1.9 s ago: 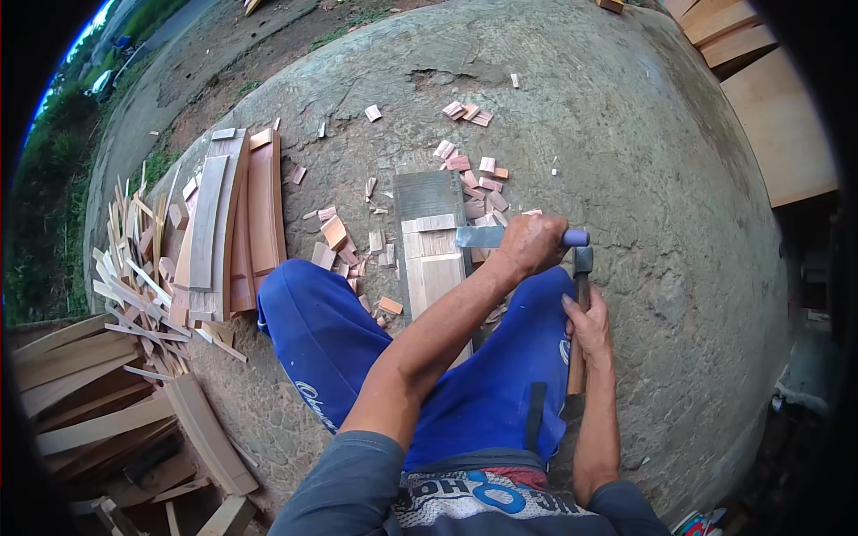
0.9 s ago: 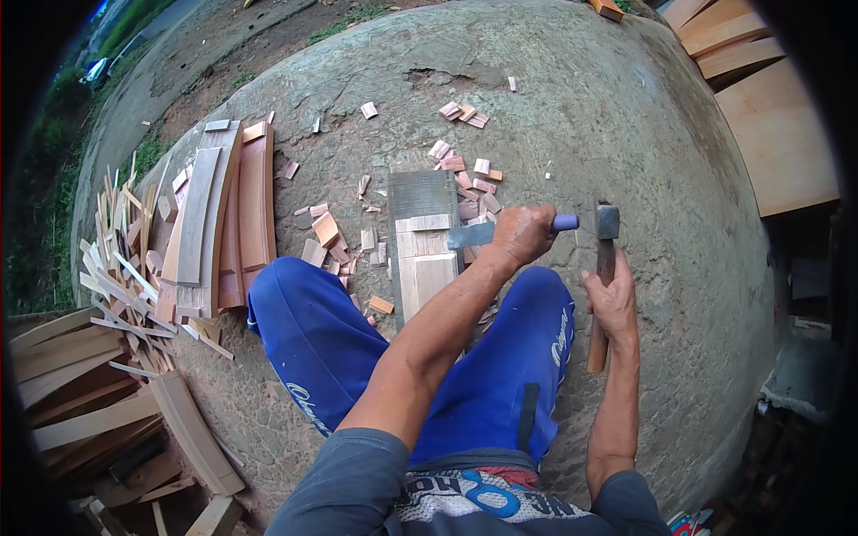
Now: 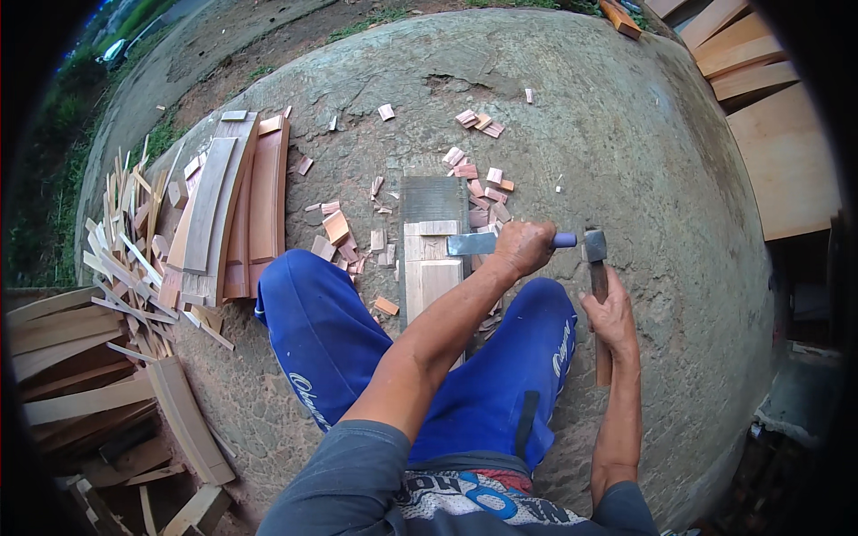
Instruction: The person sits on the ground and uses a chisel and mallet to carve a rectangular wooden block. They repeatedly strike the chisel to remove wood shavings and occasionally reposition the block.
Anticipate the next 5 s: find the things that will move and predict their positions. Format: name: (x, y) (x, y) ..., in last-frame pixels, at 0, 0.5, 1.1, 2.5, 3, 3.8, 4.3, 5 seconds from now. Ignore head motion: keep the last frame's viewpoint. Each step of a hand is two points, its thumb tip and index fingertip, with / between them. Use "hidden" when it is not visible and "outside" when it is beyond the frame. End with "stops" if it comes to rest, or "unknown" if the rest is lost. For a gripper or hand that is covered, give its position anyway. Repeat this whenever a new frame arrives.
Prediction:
chisel with purple handle: (511, 243) (505, 239) (513, 248) (510, 246) (507, 246) (500, 245) (490, 241) (520, 207)
hatchet with wooden handle: (599, 289) (599, 283) (598, 289) (616, 290) (593, 293) (601, 282) (604, 278) (568, 277)
left hand: (547, 247)/(542, 239) (546, 241)/(540, 235) (555, 249)/(549, 245) (549, 247)/(545, 241) (544, 250)/(539, 244) (540, 247)/(529, 241) (533, 242)/(523, 237) (554, 205)/(532, 211)
right hand: (587, 290)/(592, 268) (580, 277)/(591, 256) (579, 286)/(590, 263) (590, 288)/(606, 262) (577, 294)/(590, 266) (572, 283)/(581, 265) (583, 279)/(593, 263) (546, 278)/(555, 253)

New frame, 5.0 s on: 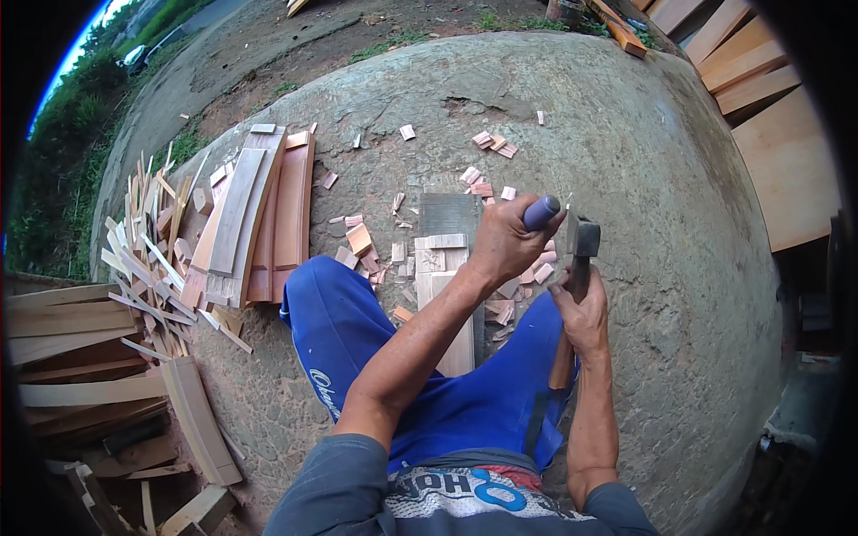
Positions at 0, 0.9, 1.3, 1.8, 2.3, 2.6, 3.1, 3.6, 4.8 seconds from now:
chisel with purple handle: (532, 220) (500, 237) (510, 241) (525, 237) (493, 218) (479, 169) (482, 195) (500, 195) hidden
hatchet with wooden handle: (576, 284) (511, 281) (517, 281) (532, 277) (520, 258) (511, 249) (537, 314) (552, 313) (550, 251)
notched wooden block: (444, 300) (439, 308) (424, 314) (439, 296) (460, 300) stops
left hand: (562, 217)/(543, 223) (448, 311)/(416, 300) (442, 323)/(390, 306) (450, 305)/(410, 280) (454, 232)/(435, 212) (492, 167)/(491, 156) (516, 197)/(494, 212) (528, 210)/(511, 201) (492, 211)/(490, 208)
right hand: (556, 286)/(564, 263) (495, 272)/(498, 265) (505, 271)/(506, 261) (521, 263)/(522, 255) (504, 253)/(517, 235) (500, 252)/(518, 230) (511, 313)/(530, 291) (525, 314)/(540, 288) (534, 273)/(561, 225)

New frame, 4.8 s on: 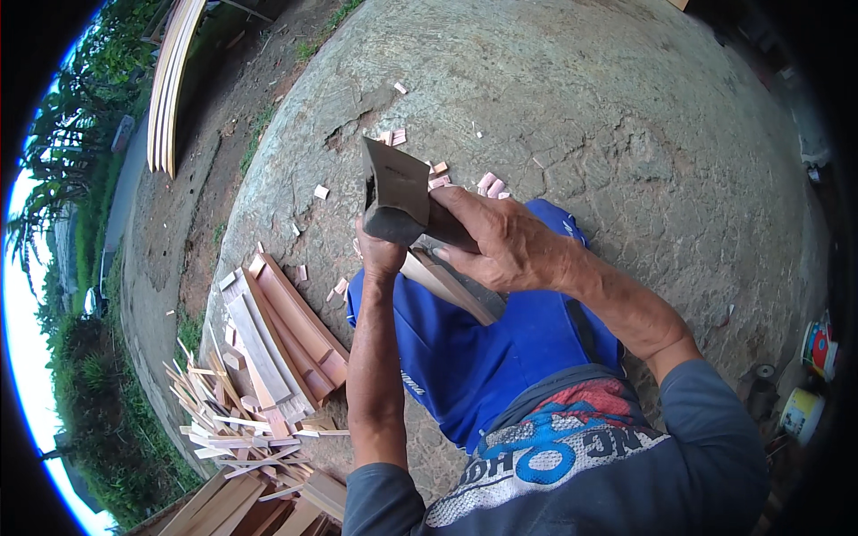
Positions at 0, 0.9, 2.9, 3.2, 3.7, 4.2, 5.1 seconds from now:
hatchet with wooden handle: (442, 222) (408, 230) (404, 241) (404, 241) (409, 216) (402, 222) (398, 238)
left hand: (407, 210)/(404, 208) (395, 227)/(390, 223) (414, 237)/(409, 231) (424, 237)/(415, 236) (408, 211)/(398, 200) (411, 214)/(408, 214) (411, 235)/(403, 225)
right hand: (446, 247)/(432, 197) (424, 248)/(410, 229) (429, 251)/(413, 231) (433, 255)/(414, 235) (438, 236)/(419, 198) (441, 234)/(418, 205) (422, 249)/(404, 228)

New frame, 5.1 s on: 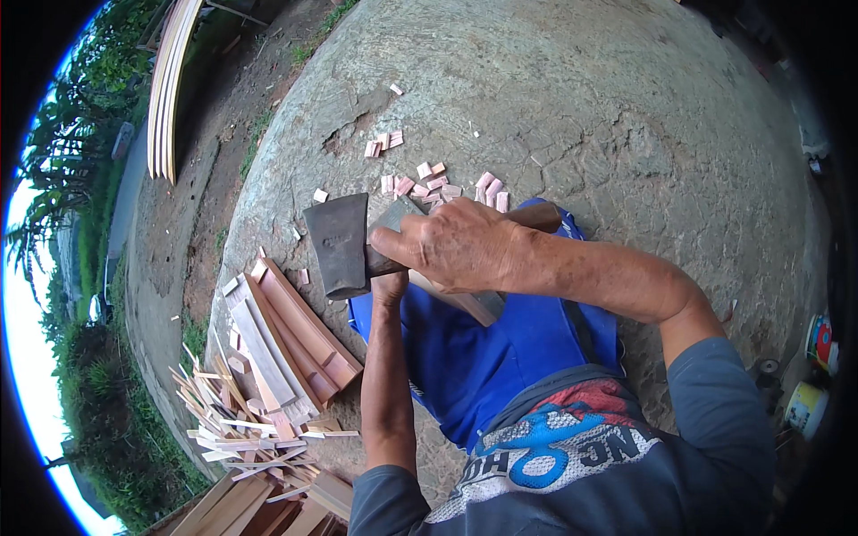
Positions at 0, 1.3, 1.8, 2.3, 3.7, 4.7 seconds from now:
chisel with purple handle: hidden hidden (450, 197) (526, 232) (530, 235) (531, 236)
hatchet with wooden handle: (393, 245) (409, 230) (492, 200) (555, 230) (564, 236) (563, 236)
notched wooden block: (453, 297) (453, 297) (453, 297) (434, 265) (386, 310) (444, 273)
left hand: (409, 239)/(400, 229) (376, 222)/(378, 217) (394, 202)/(401, 192) (456, 265)/(418, 252) (470, 351)/(445, 331) (449, 271)/(408, 278)
right hand: (417, 256)/(398, 235) (434, 247)/(420, 218) (476, 216)/(475, 188) (553, 245)/(555, 222) stops

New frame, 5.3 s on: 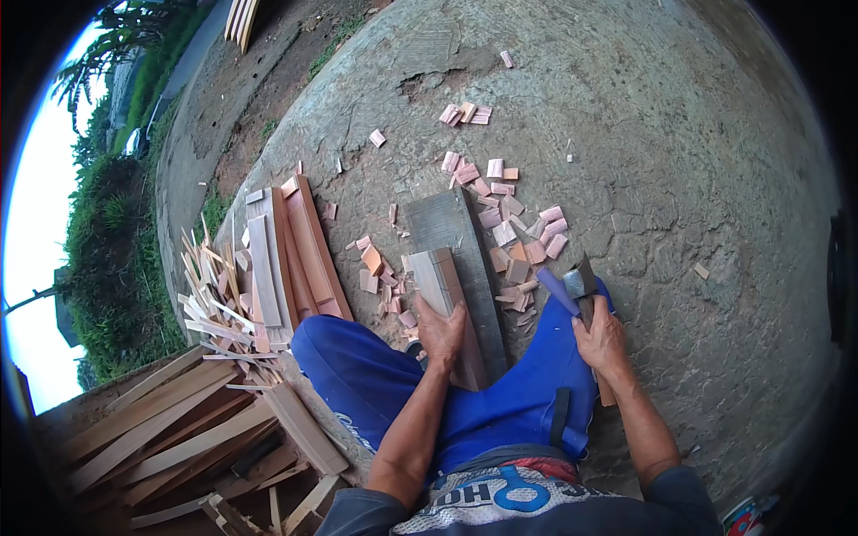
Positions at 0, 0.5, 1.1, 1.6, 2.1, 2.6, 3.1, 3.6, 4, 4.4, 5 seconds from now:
chisel with purple handle: (563, 296) (477, 241) (389, 248) (425, 249) (413, 242) (424, 266) (398, 248) (415, 245) (414, 241) (413, 238) (411, 233)
hatchet with wooden handle: (590, 322) (517, 269) (501, 349) (520, 370) (514, 368) (507, 368) (370, 405) (339, 368) (413, 317) (428, 308) (475, 336)
left hand: (461, 305)/(420, 292) (447, 288)/(407, 273) (416, 234)/(419, 247) (462, 257)/(451, 239) (446, 228)/(431, 255) (450, 253)/(436, 275) (425, 237)/(423, 253) (442, 235)/(434, 243) (456, 237)/(455, 213) (446, 244)/(443, 225) (440, 220)/(430, 249)
right hand: (576, 321)/(592, 301) (498, 271)/(517, 243) (474, 350)/(491, 318) (492, 368)/(510, 347) (487, 372)/(505, 347) (480, 373)/(496, 340) (390, 408)/(346, 396) (374, 378)/(321, 364) (448, 342)/(421, 302) (456, 330)/(439, 304) (460, 349)/(471, 304)

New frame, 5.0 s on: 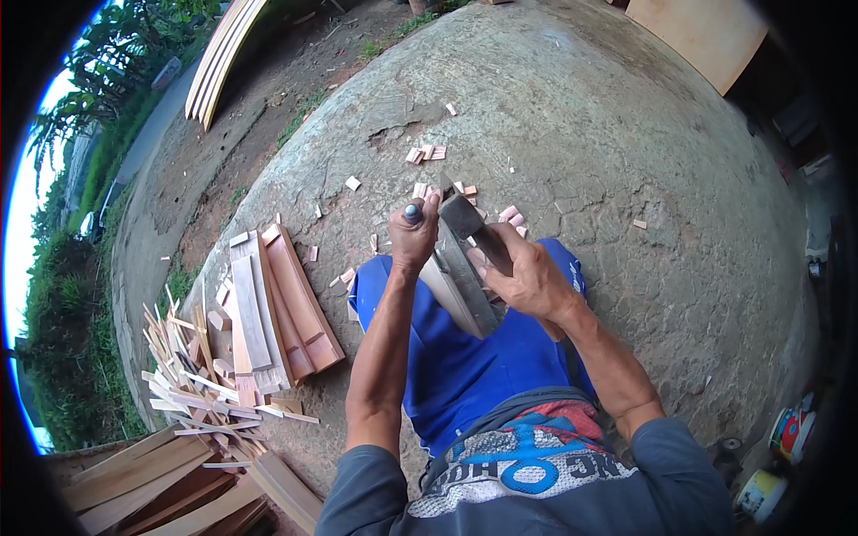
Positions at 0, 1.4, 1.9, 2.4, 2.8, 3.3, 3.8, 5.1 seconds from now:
hatchet with wooden handle: (493, 251) (453, 235) (463, 237) (487, 237) (473, 222) (432, 236) (449, 238) (485, 231)
left hand: (435, 200)/(430, 227) (449, 216)/(444, 203) (443, 230)/(446, 210) (442, 208)/(444, 215) (445, 207)/(445, 203) (443, 229)/(434, 224) (442, 228)/(439, 222) (440, 206)/(440, 210)
right hand: (484, 268)/(483, 226) (484, 249)/(462, 213) (485, 259)/(470, 223) (493, 262)/(487, 221) (484, 251)/(479, 204) (463, 255)/(446, 214) (476, 256)/(463, 232) (487, 257)/(483, 217)

